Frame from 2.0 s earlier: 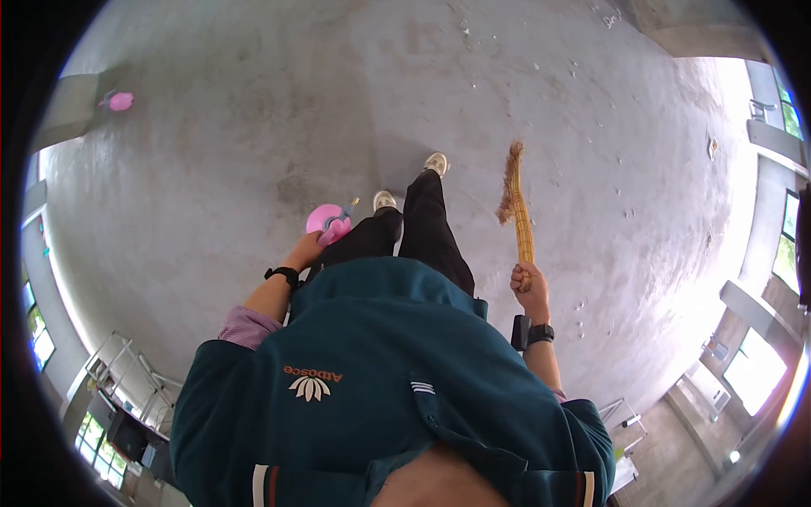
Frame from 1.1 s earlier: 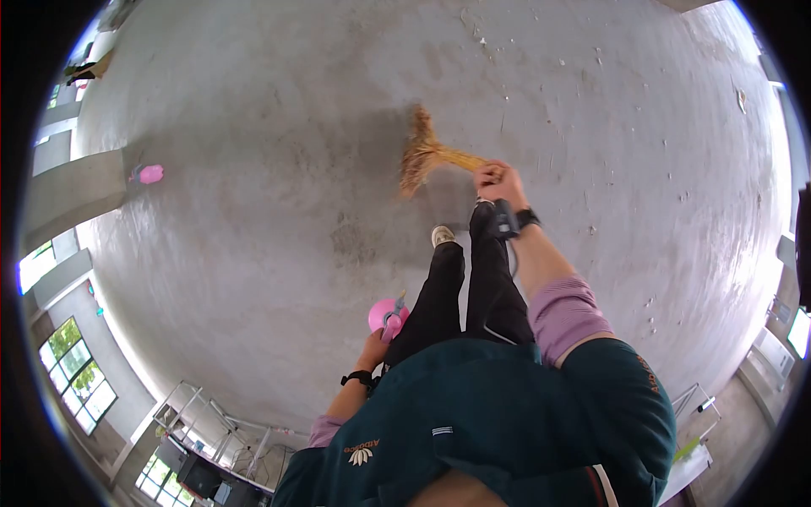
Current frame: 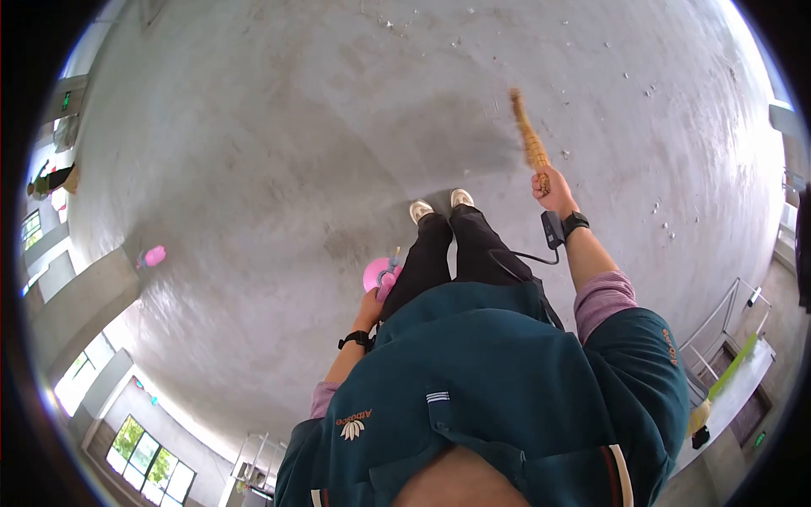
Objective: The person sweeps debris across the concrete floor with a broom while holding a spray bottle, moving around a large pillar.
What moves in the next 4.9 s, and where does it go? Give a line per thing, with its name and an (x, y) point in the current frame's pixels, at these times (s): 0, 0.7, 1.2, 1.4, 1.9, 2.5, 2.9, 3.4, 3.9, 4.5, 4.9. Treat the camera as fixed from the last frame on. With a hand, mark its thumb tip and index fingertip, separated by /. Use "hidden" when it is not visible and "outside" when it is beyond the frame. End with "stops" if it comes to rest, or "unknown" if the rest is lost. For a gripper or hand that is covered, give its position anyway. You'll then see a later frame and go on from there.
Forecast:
straw hand broom: (531, 141) (540, 140) (507, 93) (490, 92) (458, 111) (376, 100) (506, 38) outside (337, 6) outside outside
pink spray bottle: (383, 276) (367, 267) (375, 273) (385, 274) (417, 289) (407, 281) (404, 239) (382, 163) (320, 110) (316, 81) (312, 62)
left hand: (386, 290)/(383, 290) (372, 278)/(368, 281) (382, 288)/(380, 287) (394, 286)/(392, 289) (422, 297)/(421, 302) (415, 293)/(415, 299) (415, 253)/(411, 257) (393, 175)/(387, 182) (330, 109)/(331, 126) (326, 86)/(319, 92) (321, 65)/(318, 74)
right hand: (538, 169)/(540, 171) (544, 176)/(545, 177) (525, 135)/(526, 139) (515, 134)/(517, 137) (480, 150)/(482, 154) (410, 82)/(411, 87) (565, 53)/(561, 56) (486, 26)/(485, 32) outside/(381, 0) outside outside

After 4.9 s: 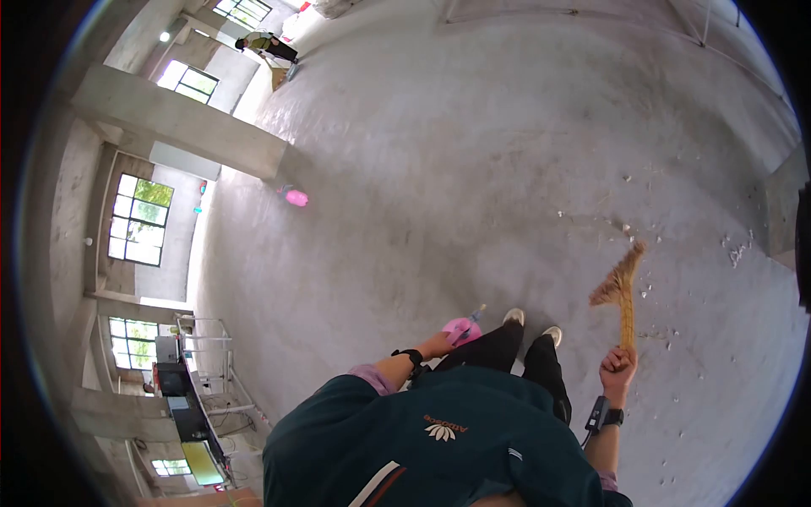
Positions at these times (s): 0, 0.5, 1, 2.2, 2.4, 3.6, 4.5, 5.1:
straw hand broom: (625, 292) (562, 261) (540, 217) (569, 218) (580, 219) (564, 130) (661, 153) (564, 70)
pink spray bottle: (461, 332) (460, 321) (444, 288) (458, 281) (454, 276) (476, 246) (515, 156) (488, 134)
left hand: (459, 348)/(456, 341) (459, 333)/(453, 330) (441, 301)/(435, 301) (451, 292)/(445, 292) (451, 278)/(443, 288) (468, 255)/(464, 257) (512, 161)/(504, 167) (481, 138)/(476, 140)
right hand: (629, 343)/(624, 348) (568, 298)/(565, 306) (556, 232)/(555, 237) (585, 239)/(584, 243) (602, 247)/(600, 251) (585, 146)/(584, 150) (653, 169)/(651, 173) (575, 77)/(574, 80)

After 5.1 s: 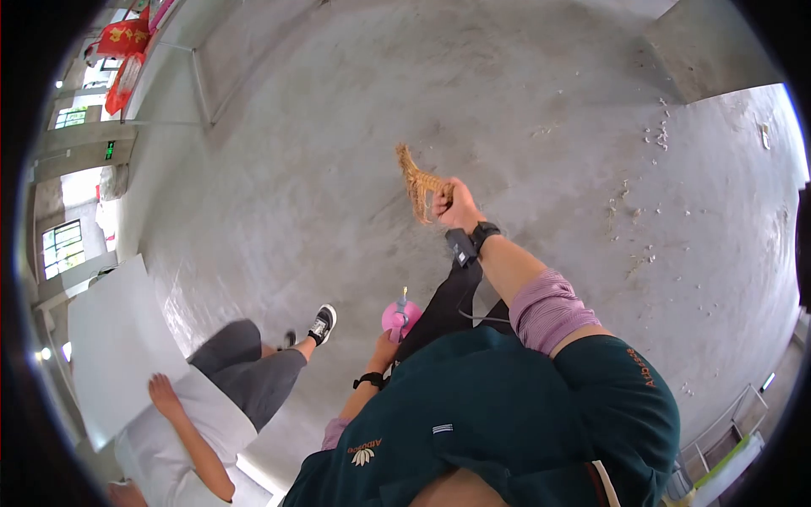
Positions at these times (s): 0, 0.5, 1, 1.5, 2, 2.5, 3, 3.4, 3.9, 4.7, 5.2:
straw hand broom: (422, 183) (549, 169) (525, 134) (627, 154) (681, 169) (576, 57) (611, 77) (639, 67) (594, 15) (715, 99) (671, 28)
pink spray bottle: (402, 318) (394, 295) (412, 270) (455, 246) (494, 186) (472, 140) (447, 122) (467, 101) (490, 85) (579, 39) (580, 10)
left hand: (405, 336)/(399, 334) (398, 312)/(393, 310) (413, 285)/(406, 291) (456, 253)/(445, 262) (495, 207)/(487, 207) (477, 154)/(465, 156) (452, 137)/(441, 136) (467, 112)/(457, 116) (491, 98)/(481, 97) (580, 47)/(571, 44) (584, 15)/(574, 16)
right hand: (443, 182)/(447, 191) (589, 200)/(585, 205) (539, 165)/(541, 174) (659, 195)/(657, 202) (669, 196)/(667, 201) (589, 80)/(591, 88) (649, 112)/(646, 115) (634, 86)/(635, 93) (611, 31)/(612, 36) (712, 115)/(711, 119) (679, 43)/(679, 48)

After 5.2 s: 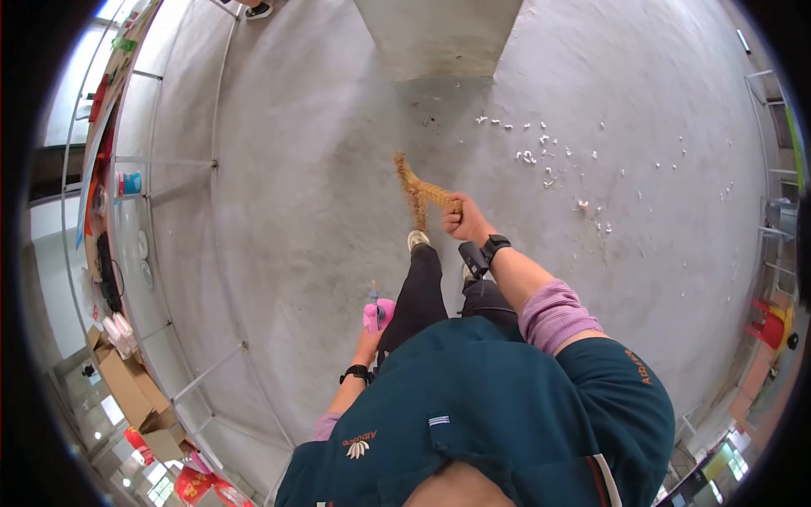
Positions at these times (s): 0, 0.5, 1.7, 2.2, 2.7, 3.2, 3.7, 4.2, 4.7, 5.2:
straw hand broom: (424, 191) (460, 153) (445, 75) (543, 89) (531, 95) (557, 90) (580, 167) (530, 286) (542, 277) (585, 204)
pink spray bottle: (379, 314) (349, 289) (392, 241) (397, 224) (410, 169) (397, 137) (387, 104) (454, 73) (494, 76) (489, 57)
left hand: (388, 326)/(384, 327) (359, 308)/(351, 301) (398, 267)/(390, 260) (405, 242)/(391, 238) (411, 185)/(400, 186) (397, 150)/(389, 150) (393, 108)/(393, 111) (445, 82)/(441, 79) (486, 81)/(486, 80) (464, 66)/(460, 69)
right hand: (449, 197)/(454, 205) (464, 170)/(464, 181) (465, 88)/(464, 96) (577, 118)/(575, 124) (544, 122)/(542, 132) (565, 106)/(562, 113) (566, 203)/(559, 208) (534, 287)/(525, 287) (538, 283)/(532, 284) (582, 175)/(574, 176)

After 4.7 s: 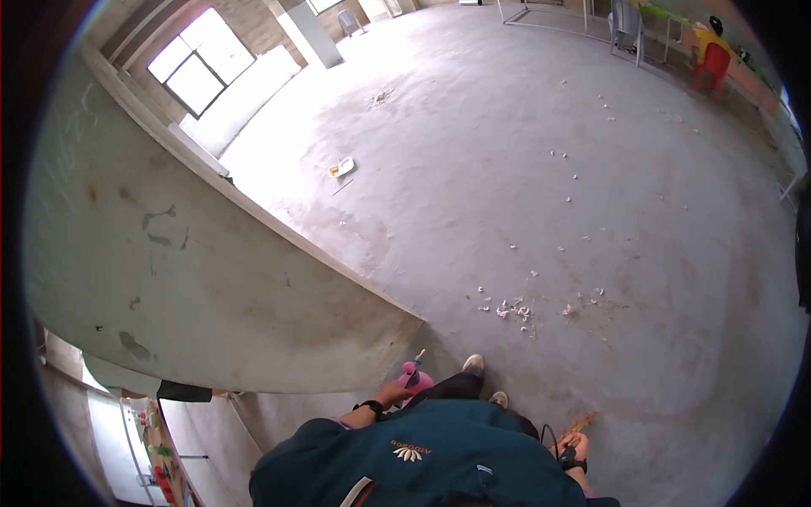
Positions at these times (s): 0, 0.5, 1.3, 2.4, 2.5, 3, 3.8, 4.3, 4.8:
straw hand broom: (578, 426) (550, 367) (578, 373) (597, 323) (610, 348) (615, 324) (654, 316) (611, 271) (640, 273)
pink spray bottle: (413, 382) (401, 356) (410, 342) (429, 315) (438, 307) (457, 302) (478, 299) (482, 296) (494, 280)
left hand: (412, 393)/(413, 387) (395, 383)/(396, 382) (394, 359)/(394, 357) (420, 321)/(419, 318) (430, 315)/(429, 311) (449, 308)/(445, 306) (471, 307)/(468, 306) (475, 307)/(472, 306) (489, 288)/(486, 289)
right hand: (579, 431)/(575, 437) (527, 355)/(524, 365) (568, 387)/(565, 392) (573, 347)/(572, 352) (593, 355)/(590, 361) (589, 320)/(586, 324) (640, 323)/(638, 328) (594, 285)/(594, 291) (628, 303)/(628, 308)

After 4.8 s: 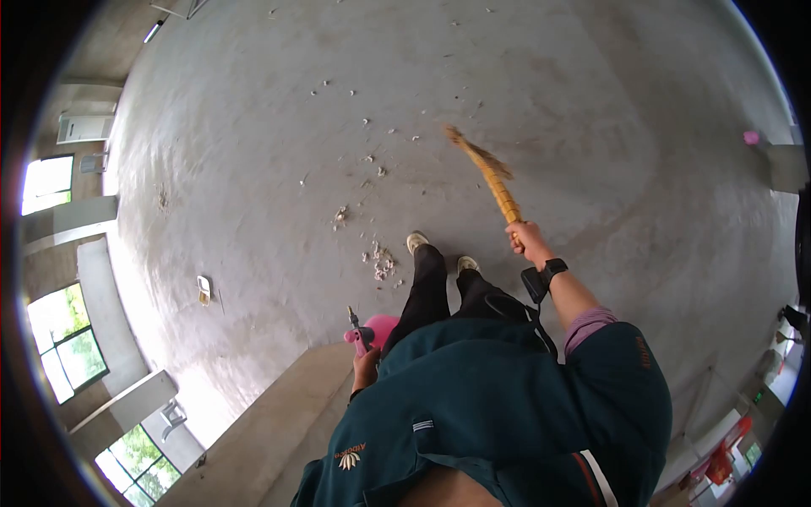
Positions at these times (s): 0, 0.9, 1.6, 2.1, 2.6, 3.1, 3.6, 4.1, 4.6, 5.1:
straw hand broom: (493, 180) (361, 164) (536, 127) (367, 100) (436, 53) (453, 59) (342, 87) (435, 47) (356, 84) (413, 32)
pink spray bottle: (373, 333) (323, 282) (332, 269) (344, 258) (343, 258) (344, 261) (347, 256) (327, 239) (313, 226) (305, 207)
left hand: (377, 347)/(376, 345) (323, 295)/(323, 292) (328, 281)/(327, 281) (343, 272)/(342, 274) (346, 269)/(345, 270) (350, 272)/(349, 273) (355, 264)/(354, 266) (332, 241)/(333, 243) (314, 230)/(316, 233) (306, 215)/(306, 216)
right hand: (506, 229)/(510, 231) (392, 185)/(396, 188) (519, 134)/(518, 140) (375, 123)/(381, 125) (444, 77)/(452, 82) (445, 78)/(451, 82) (383, 87)/(389, 89) (434, 59)/(441, 64) (365, 93)/(370, 96) (427, 46)/(432, 52)

